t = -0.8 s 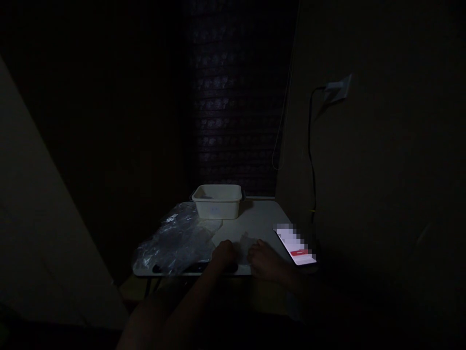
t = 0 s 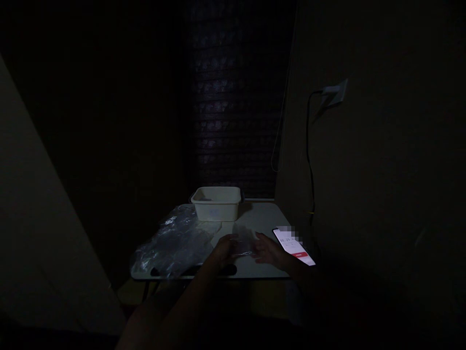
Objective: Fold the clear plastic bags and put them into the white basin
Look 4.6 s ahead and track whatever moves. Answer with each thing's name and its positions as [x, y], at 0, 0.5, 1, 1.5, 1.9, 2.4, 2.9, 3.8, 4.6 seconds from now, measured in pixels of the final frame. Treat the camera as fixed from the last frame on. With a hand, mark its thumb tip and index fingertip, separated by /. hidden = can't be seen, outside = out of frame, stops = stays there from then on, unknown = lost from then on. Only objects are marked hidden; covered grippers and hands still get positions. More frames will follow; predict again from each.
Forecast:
folded clear plastic bag: [244, 244] [247, 244] [247, 244] [247, 244] [248, 247] [248, 250] [247, 252] [247, 263] [247, 265]
left hand: [238, 246]/[241, 236] [243, 244]/[246, 242] [241, 243]/[244, 243] [240, 244]/[244, 238] [238, 243]/[243, 241] [238, 241]/[236, 235] [237, 242]/[235, 235] [260, 285]/[252, 247] [259, 282]/[251, 250]
right hand: [257, 235]/[251, 243] [252, 241]/[249, 240] [252, 244]/[250, 243] unknown

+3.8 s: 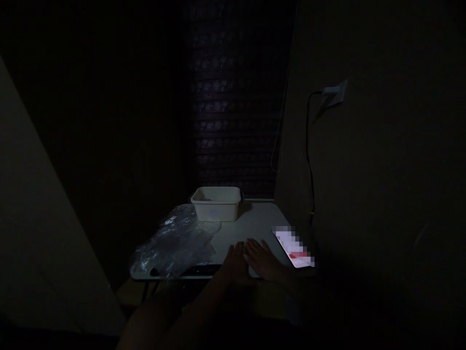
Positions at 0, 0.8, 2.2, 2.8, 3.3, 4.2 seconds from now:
folded clear plastic bag: [247, 263] [247, 265] [247, 265] [250, 262] [246, 250] [246, 250]
left hand: [260, 286]/[251, 247] [258, 283]/[250, 250] [258, 282]/[250, 251] [244, 269]/[243, 262] [237, 251]/[236, 257] [235, 245]/[237, 249]

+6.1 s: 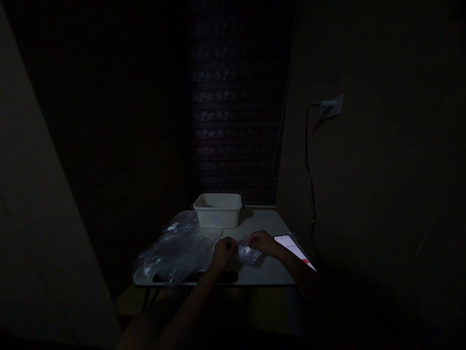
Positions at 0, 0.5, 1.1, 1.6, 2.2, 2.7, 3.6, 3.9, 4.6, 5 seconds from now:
folded clear plastic bag: [249, 255] [249, 250] [255, 245] [251, 236] [232, 202] [228, 222] hidden hidden hidden hidden
clear plastic bag: hidden hidden hidden hidden hidden hidden hidden hidden [201, 254] [211, 254]
left hand: [236, 244]/[238, 248] [235, 240]/[237, 244] [226, 239]/[229, 228] [200, 221]/[204, 208] [204, 224]/[208, 222] [204, 233]/[205, 234] [199, 223]/[205, 216] [197, 239]/[202, 238] [203, 241]/[209, 237] [223, 237]/[224, 229]
right hand: [249, 246]/[246, 247] [250, 241]/[247, 242] [257, 237]/[254, 240] [255, 233]/[251, 236] [235, 198]/[232, 201] [227, 214]/[225, 216] [231, 230]/[228, 231] [225, 254]/[224, 255] [220, 246]/[219, 250] [230, 229]/[226, 231]

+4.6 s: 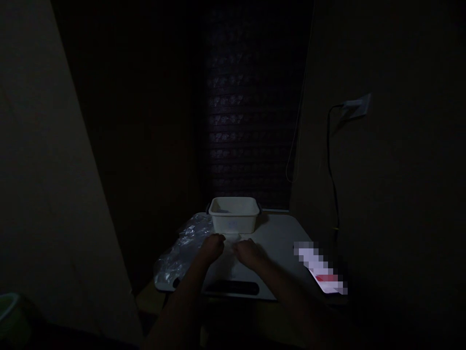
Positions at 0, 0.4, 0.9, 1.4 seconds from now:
clear plastic bag: [220, 257] [230, 257] [262, 249] [267, 254]
left hand: [222, 244]/[227, 240] [241, 241]/[242, 233] [250, 255]/[253, 240] [247, 233]/[248, 230]
right hand: [239, 250]/[237, 254] [248, 233]/[244, 235] [270, 230]/[268, 232] [288, 232]/[281, 229]

